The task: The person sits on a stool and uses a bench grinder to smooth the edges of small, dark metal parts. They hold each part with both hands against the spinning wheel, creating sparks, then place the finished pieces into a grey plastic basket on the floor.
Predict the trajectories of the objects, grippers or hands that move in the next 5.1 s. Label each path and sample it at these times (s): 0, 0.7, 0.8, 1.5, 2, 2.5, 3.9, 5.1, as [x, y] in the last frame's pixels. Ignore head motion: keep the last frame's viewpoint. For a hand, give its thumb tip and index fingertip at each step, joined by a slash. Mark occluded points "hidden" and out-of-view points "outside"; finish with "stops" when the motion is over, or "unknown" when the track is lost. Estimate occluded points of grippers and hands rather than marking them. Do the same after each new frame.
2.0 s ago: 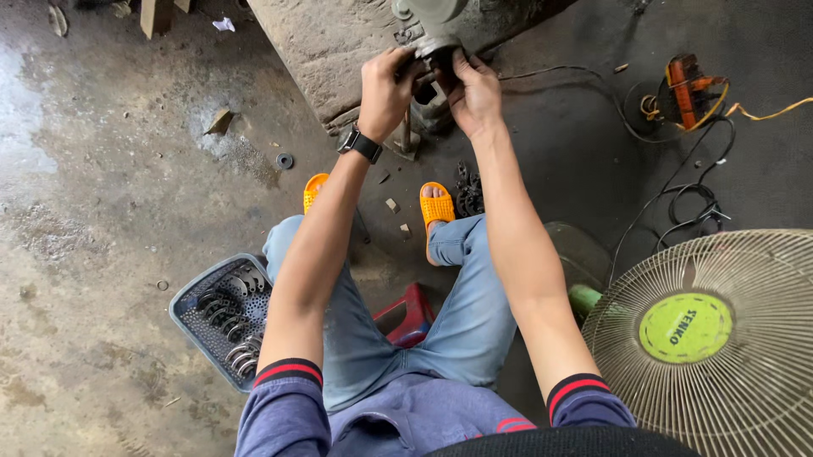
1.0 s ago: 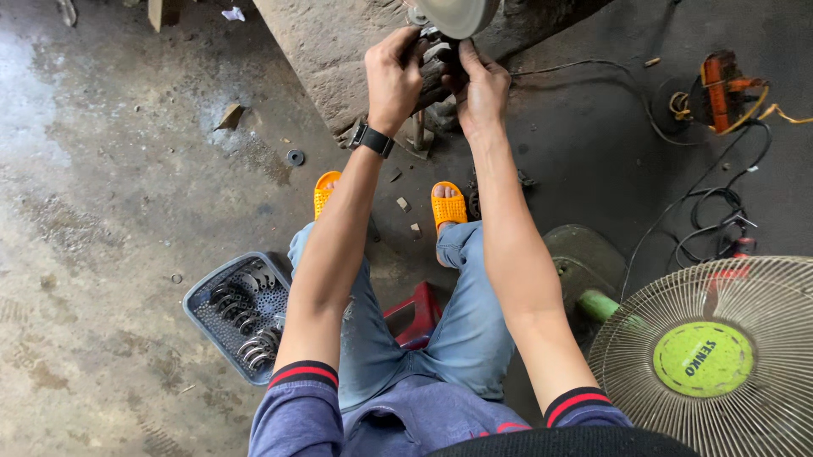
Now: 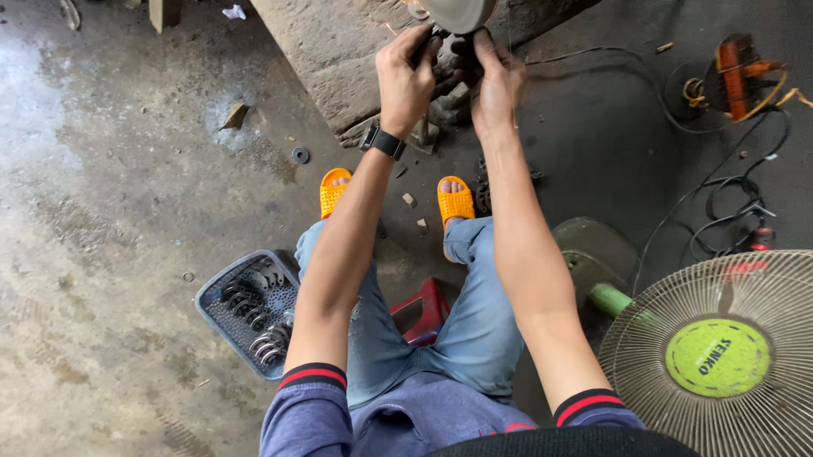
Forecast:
curved dark metal clutch shoe: [453, 37] [434, 33] [435, 33] [416, 45] [421, 35] stops
left hand: [439, 40]/[438, 27] [417, 51]/[419, 44] [420, 49]/[420, 36] [396, 67]/[393, 65] [407, 57]/[406, 63] [410, 54]/[407, 60] [405, 59]/[405, 63] [411, 67]/[404, 78]
right hand: [478, 33]/[464, 37] [455, 31]/[449, 40] [457, 34]/[453, 30] [434, 49]/[430, 46] [441, 33]/[437, 34] [447, 30]/[442, 29] [438, 30]/[432, 31] [437, 33]/[435, 29]

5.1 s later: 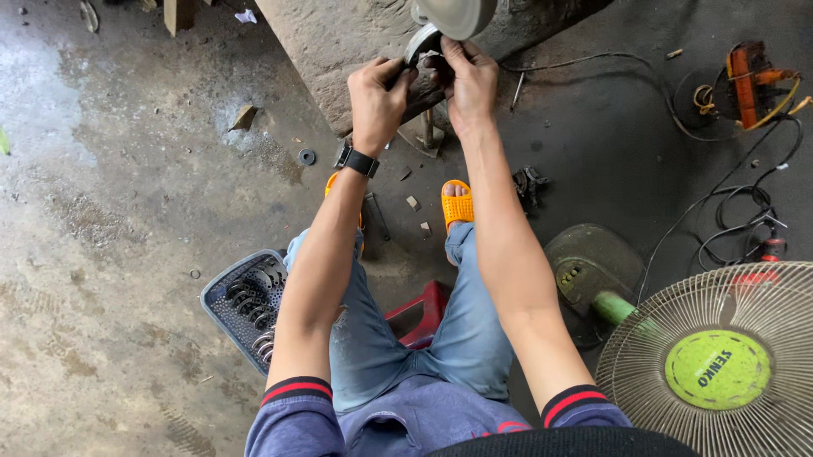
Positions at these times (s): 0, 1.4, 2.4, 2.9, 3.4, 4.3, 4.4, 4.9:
curved dark metal clutch shoe: [424, 41] [424, 39] [423, 44] [419, 42] [420, 42] [466, 43] [465, 44] [474, 44]
left hand: [415, 72]/[407, 82] [409, 69]/[407, 73] [412, 75]/[402, 87] [405, 73]/[397, 85] [407, 67]/[407, 62] [447, 53]/[448, 43] [448, 53]/[449, 44] [456, 47]/[455, 54]
right hand: [441, 39]/[439, 34] [444, 38]/[435, 41] [443, 41]/[437, 43] [438, 39]/[428, 45] [442, 41]/[438, 33] [490, 40]/[482, 35] [487, 37]/[482, 34] [498, 29]/[493, 29]

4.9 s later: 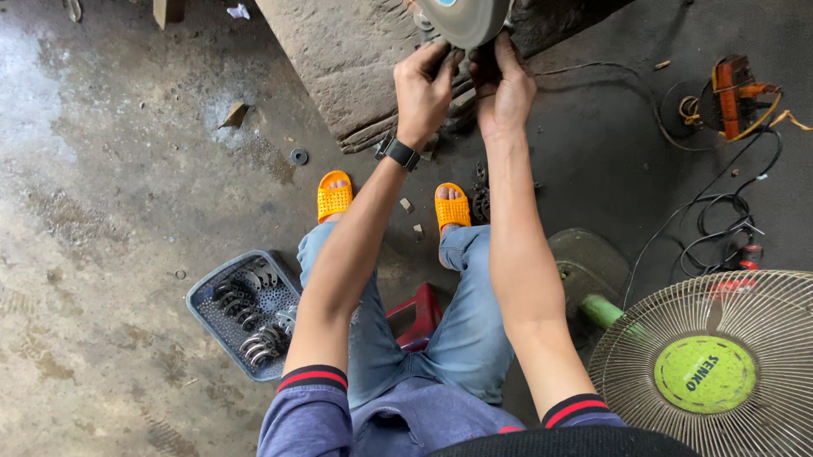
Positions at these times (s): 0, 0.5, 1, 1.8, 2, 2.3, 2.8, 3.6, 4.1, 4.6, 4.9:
curved dark metal clutch shoe: [476, 51] [470, 52] [463, 50] [459, 52] [445, 54] [458, 51] [453, 50] [427, 55] [429, 41] [424, 40] [431, 43]
left hand: [458, 54]/[457, 61] [449, 59]/[452, 59] [448, 66]/[446, 60] [441, 72]/[437, 53] [425, 76]/[426, 64] [441, 67]/[439, 58] [437, 60]/[435, 53] [403, 75]/[403, 66] [413, 59]/[413, 59] [409, 59]/[409, 58] [417, 57]/[417, 54]
right hand: [500, 37]/[494, 37] [494, 41]/[487, 40] [485, 46]/[478, 45] [481, 45]/[472, 48] [464, 55]/[464, 53] [478, 44]/[474, 42] [475, 42]/[469, 43] [442, 58]/[435, 65] [449, 46]/[441, 49] [444, 45]/[438, 46] [453, 48]/[448, 49]

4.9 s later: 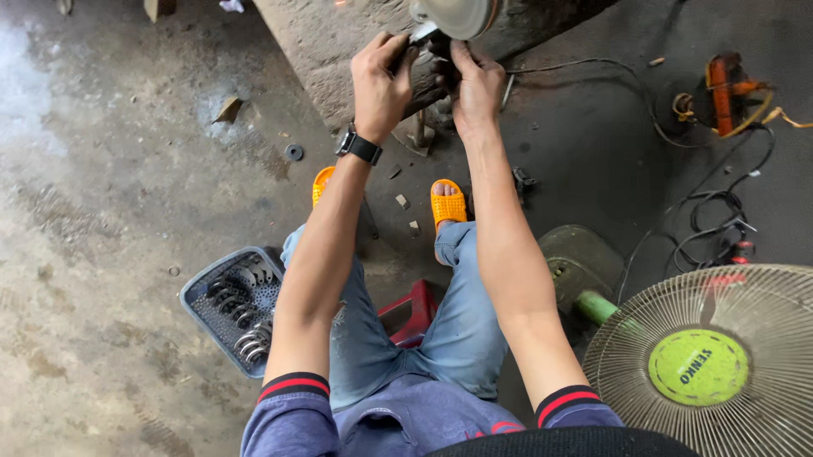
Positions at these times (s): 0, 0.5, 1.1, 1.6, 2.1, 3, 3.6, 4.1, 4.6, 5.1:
curved dark metal clutch shoe: [431, 34] [425, 40] [438, 34] [417, 39] [427, 31] [459, 47] [446, 38] [427, 39] [470, 46] [451, 37]
left hand: [417, 48]/[417, 45] [403, 61]/[400, 60] [422, 48]/[422, 44] [394, 60]/[393, 51] [410, 52]/[410, 47] [432, 62]/[435, 48] [426, 45]/[425, 33] [405, 46]/[405, 44] [448, 51]/[446, 43] [429, 53]/[432, 46]
right hand: [452, 39]/[448, 41] [441, 47]/[435, 47] [459, 36]/[454, 31] [432, 47]/[424, 52] [444, 36]/[438, 32] [473, 57]/[468, 59] [460, 48]/[453, 52] [440, 55]/[428, 54] [487, 54]/[477, 59] [470, 42]/[458, 43]

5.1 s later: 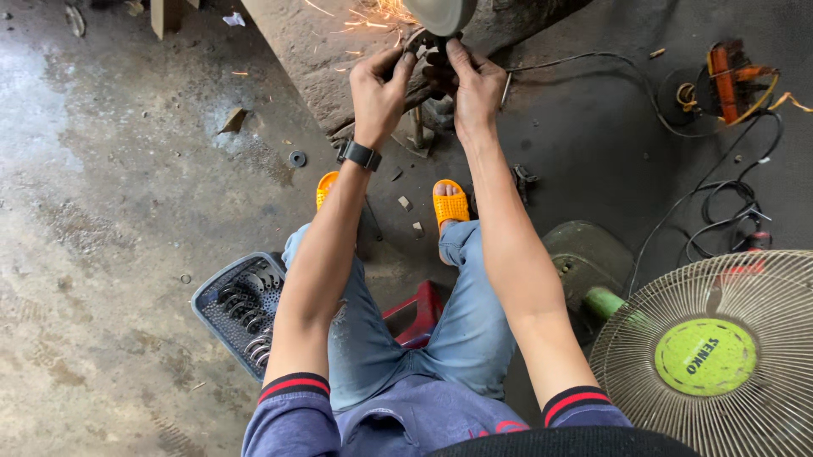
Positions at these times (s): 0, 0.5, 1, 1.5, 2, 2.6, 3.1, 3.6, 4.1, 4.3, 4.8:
curved dark metal clutch shoe: [432, 39] [415, 51] [443, 44] [419, 49] [412, 78] [413, 264] [411, 246] [423, 58] [410, 41] stops
left hand: [411, 56]/[415, 49] [409, 86]/[412, 99] [404, 60]/[414, 45] [392, 67]/[400, 55] [388, 111]/[390, 105] [425, 292]/[417, 285] [394, 290]/[393, 281] [406, 87]/[399, 100] [396, 71]/[388, 90] [398, 69]/[386, 90] [395, 64]/[383, 84]
right hand: [449, 42]/[439, 44] [430, 42]/[424, 58] [460, 50]/[454, 47] [440, 48]/[436, 46] [429, 71]/[427, 72] [420, 248]/[413, 247] [420, 240]/[417, 243] [437, 60]/[435, 64] [426, 37]/[423, 39] stops

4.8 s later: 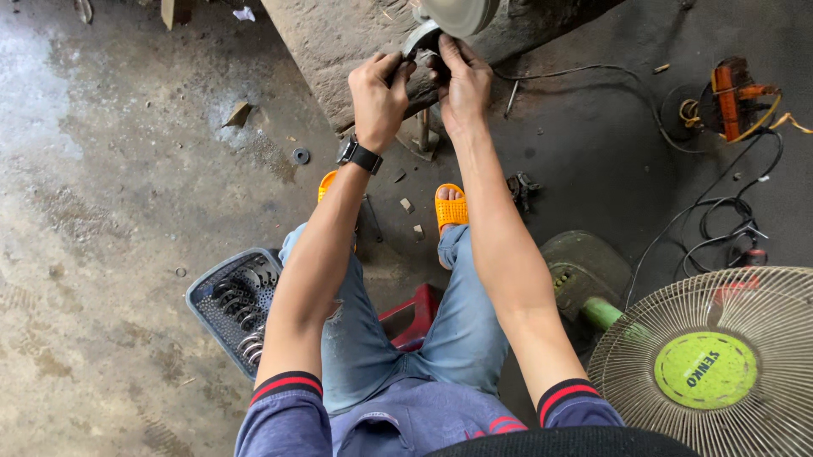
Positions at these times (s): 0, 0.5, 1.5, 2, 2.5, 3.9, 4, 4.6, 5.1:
curved dark metal clutch shoe: [423, 37] [424, 43] [420, 40] [403, 56] [431, 122] [242, 361] [245, 362] [235, 362] hidden
left hand: [410, 64]/[397, 84] [410, 71]/[404, 79] [405, 64]/[399, 78] [384, 80]/[383, 70] [431, 165]/[429, 143] [249, 375]/[247, 375] [249, 375]/[247, 375] [238, 366]/[233, 360] [323, 246]/[329, 242]
right hand: [440, 38]/[438, 39] [440, 45]/[437, 42] [437, 43]/[432, 43] [420, 62]/[416, 58] [439, 106]/[423, 110] unknown

